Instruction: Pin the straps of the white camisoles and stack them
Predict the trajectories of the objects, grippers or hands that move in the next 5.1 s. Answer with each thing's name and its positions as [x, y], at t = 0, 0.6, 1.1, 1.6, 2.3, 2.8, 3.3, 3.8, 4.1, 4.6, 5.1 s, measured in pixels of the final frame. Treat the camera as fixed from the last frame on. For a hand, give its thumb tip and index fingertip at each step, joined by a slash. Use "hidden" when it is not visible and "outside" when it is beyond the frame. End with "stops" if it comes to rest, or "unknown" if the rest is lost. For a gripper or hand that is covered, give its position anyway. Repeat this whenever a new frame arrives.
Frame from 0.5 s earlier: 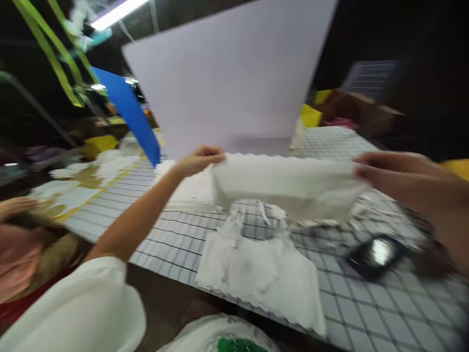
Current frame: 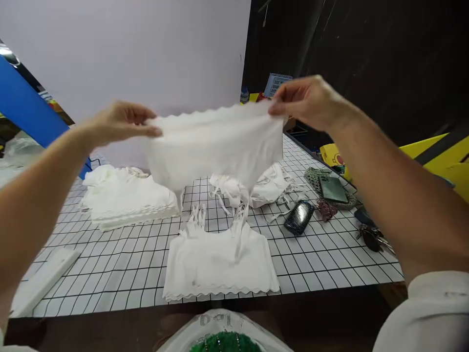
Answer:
white camisole: [216, 147] [211, 207] [216, 249] [216, 260] [216, 263] [216, 261] [211, 262] [213, 267] [210, 266] [214, 262] [223, 260]
left hand: [159, 128]/[160, 125] [177, 208]/[173, 202] [167, 261]/[181, 260] [161, 274]/[180, 270] [188, 224]/[189, 221] [188, 224]/[189, 223] [175, 218]/[187, 228] [184, 232]/[189, 234] [186, 241]/[188, 240] [195, 240]/[193, 236] [202, 246]/[199, 243]
right hand: [266, 113]/[269, 108] [252, 203]/[248, 194] [268, 251]/[262, 254] [256, 301]/[248, 257] [187, 205]/[186, 202] [185, 181]/[187, 180] [180, 213]/[177, 215] [186, 228]/[181, 234] [188, 228]/[181, 231] [197, 224]/[197, 227] [206, 223]/[207, 227]

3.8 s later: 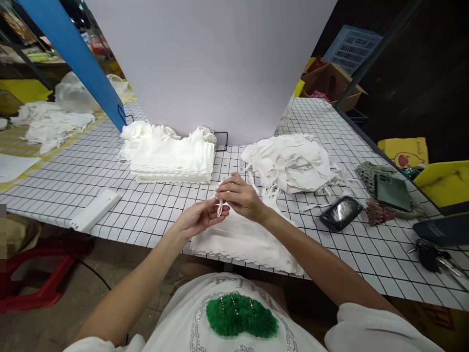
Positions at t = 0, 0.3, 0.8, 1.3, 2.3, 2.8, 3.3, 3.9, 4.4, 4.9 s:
left hand: [216, 199]/[222, 202] [220, 208]/[220, 208] [225, 210]/[223, 205] [228, 216]/[225, 212] [230, 216]/[226, 218] [230, 216]/[224, 218] [219, 211]/[215, 213] [202, 219]/[198, 210] [234, 209]/[238, 201] [281, 184]/[274, 192]
right hand: [222, 196]/[215, 200] [223, 197]/[216, 198] [231, 195]/[230, 197] [238, 196]/[238, 200] [231, 209]/[235, 215] [227, 205]/[227, 203] [227, 176]/[222, 177] [284, 233]/[291, 245] [271, 188]/[277, 194] [275, 185]/[276, 193]

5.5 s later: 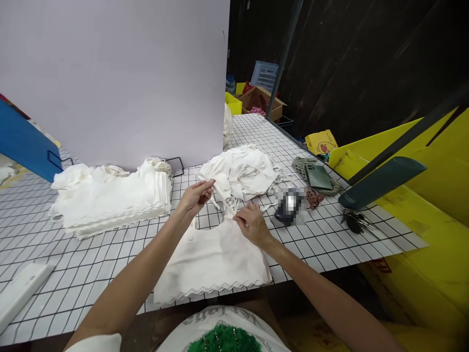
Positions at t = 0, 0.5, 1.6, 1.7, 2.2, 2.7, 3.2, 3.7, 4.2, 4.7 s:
left hand: [218, 182]/[213, 182] [231, 211]/[228, 209] [239, 220]/[232, 222] [238, 219]/[232, 222] [230, 242]/[228, 238] [232, 240]/[231, 243] [232, 240]/[225, 245] [230, 241]/[226, 244] [235, 237]/[228, 238] [235, 219]/[235, 219]
right hand: [235, 215]/[238, 223] [227, 208]/[218, 212] [233, 218]/[233, 219] [232, 218]/[232, 219] [236, 225]/[237, 232] [234, 232]/[238, 239] [228, 233]/[230, 241] [220, 193]/[232, 200] [233, 199]/[229, 202] [239, 277]/[229, 250]

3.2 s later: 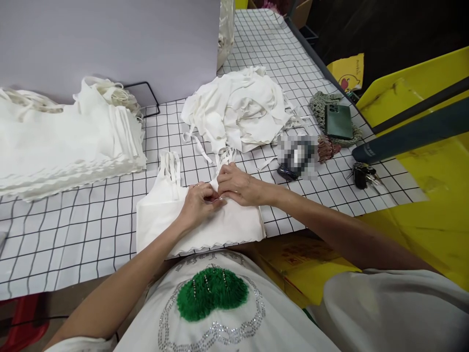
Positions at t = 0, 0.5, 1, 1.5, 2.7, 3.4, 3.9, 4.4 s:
white camisole: [205, 224] [203, 221] [203, 220] [202, 222] [196, 220] [203, 217] stops
left hand: [225, 199]/[216, 205] [223, 200]/[217, 203] [229, 197]/[221, 197] [231, 178]/[229, 176] [232, 139]/[224, 129] [194, 235]/[195, 208] [164, 218]/[160, 195] [161, 221]/[168, 198]
right hand: [220, 193]/[222, 201] [210, 141]/[227, 152] [229, 151]/[223, 154] [231, 234]/[221, 210] unknown

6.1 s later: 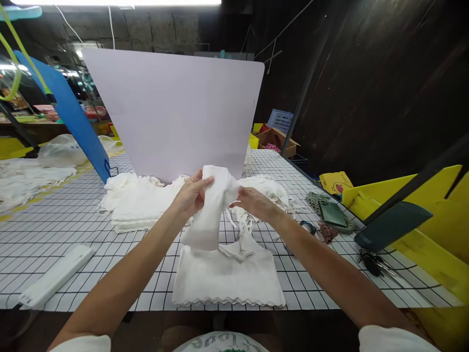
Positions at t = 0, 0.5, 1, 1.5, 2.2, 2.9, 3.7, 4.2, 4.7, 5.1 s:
white camisole: [214, 205] [233, 205] [225, 201] [216, 183] [218, 203] [216, 181] [229, 235] [230, 261] [227, 266] [226, 267]
left hand: [217, 177]/[211, 172] [220, 176]/[218, 178] [212, 170]/[210, 175] [182, 161]/[177, 167] [203, 159]/[195, 169] unknown
right hand: [240, 184]/[230, 196] [220, 178]/[224, 177] [227, 184]/[228, 183] [259, 163]/[258, 164] [245, 195]/[231, 180] [275, 168]/[276, 171] [270, 232]/[275, 235] [283, 275]/[278, 278] [271, 297]/[261, 276] [238, 236]/[232, 236]

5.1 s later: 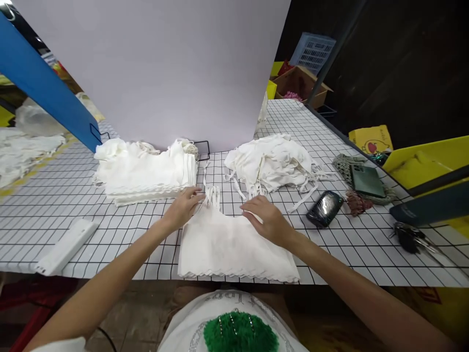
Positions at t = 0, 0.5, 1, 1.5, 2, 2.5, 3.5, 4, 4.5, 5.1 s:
white camisole: [233, 246] [234, 250] [233, 249] [228, 251] [226, 254] [229, 249] [236, 247] [234, 248] stops
left hand: [196, 204]/[206, 201] [202, 195]/[206, 195] [176, 236]/[183, 232] [148, 248]/[158, 241] [193, 234]/[195, 222] [206, 219]/[206, 218] [213, 229]/[210, 230] [212, 229]/[209, 231] [212, 229]/[209, 232] [210, 229]/[206, 233]
right hand: [248, 215]/[240, 214] [207, 205]/[211, 202] [211, 204]/[208, 209] [207, 210]/[202, 210] [192, 220]/[199, 225] [203, 217]/[206, 221] [213, 220]/[217, 226] [214, 223]/[215, 227] [212, 221]/[215, 227] [208, 222]/[210, 229]

